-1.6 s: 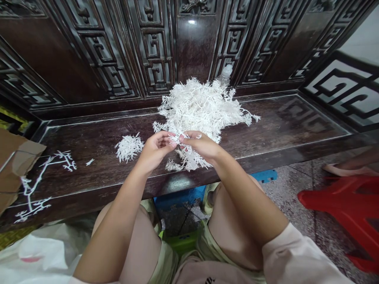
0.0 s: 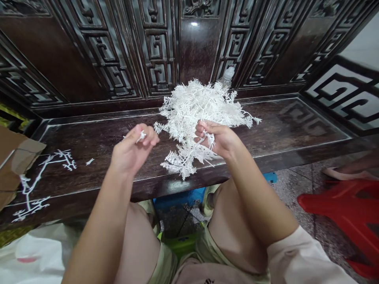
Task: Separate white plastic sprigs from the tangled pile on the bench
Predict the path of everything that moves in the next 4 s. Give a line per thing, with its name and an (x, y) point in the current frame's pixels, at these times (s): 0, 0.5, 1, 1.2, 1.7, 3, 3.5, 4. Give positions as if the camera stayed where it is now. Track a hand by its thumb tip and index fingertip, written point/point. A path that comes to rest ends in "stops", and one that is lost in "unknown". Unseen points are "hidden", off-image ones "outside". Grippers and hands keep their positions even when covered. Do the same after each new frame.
branching white plastic sprig cluster: (189, 154) (192, 155) (190, 153) (191, 156) (189, 160) (191, 157) (193, 159) (187, 162)
small white plastic sprig: (142, 137) (125, 147) hidden hidden hidden hidden hidden hidden
left hand: (145, 122)/(145, 140) (124, 140)/(125, 145) (124, 134)/(128, 138) (160, 137)/(161, 138) (177, 141)/(178, 144) (185, 149)/(181, 147) (181, 142)/(184, 139) (174, 137)/(175, 140)
right hand: (198, 128)/(199, 128) (190, 131)/(191, 133) (187, 133)/(188, 134) (180, 136)/(181, 136) (177, 137)/(176, 139) (182, 135)/(185, 138) (188, 137)/(184, 135) (179, 143)/(180, 138)

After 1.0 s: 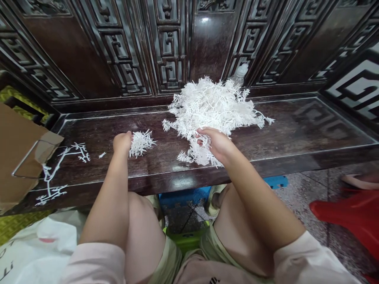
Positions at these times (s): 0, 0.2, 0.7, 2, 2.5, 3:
branching white plastic sprig cluster: (200, 151) (201, 153) (198, 158) (201, 154) (203, 157) (197, 159)
left hand: (135, 130)/(139, 134) (170, 134)/(170, 135) (187, 138)/(188, 142) (196, 146)/(191, 145) (192, 140)/(195, 136) (185, 134)/(185, 137)
right hand: (198, 131)/(198, 132) (190, 133)/(192, 134) (188, 134)/(187, 136) (193, 132)/(196, 135) (199, 134)/(195, 132) (190, 140)/(191, 136)

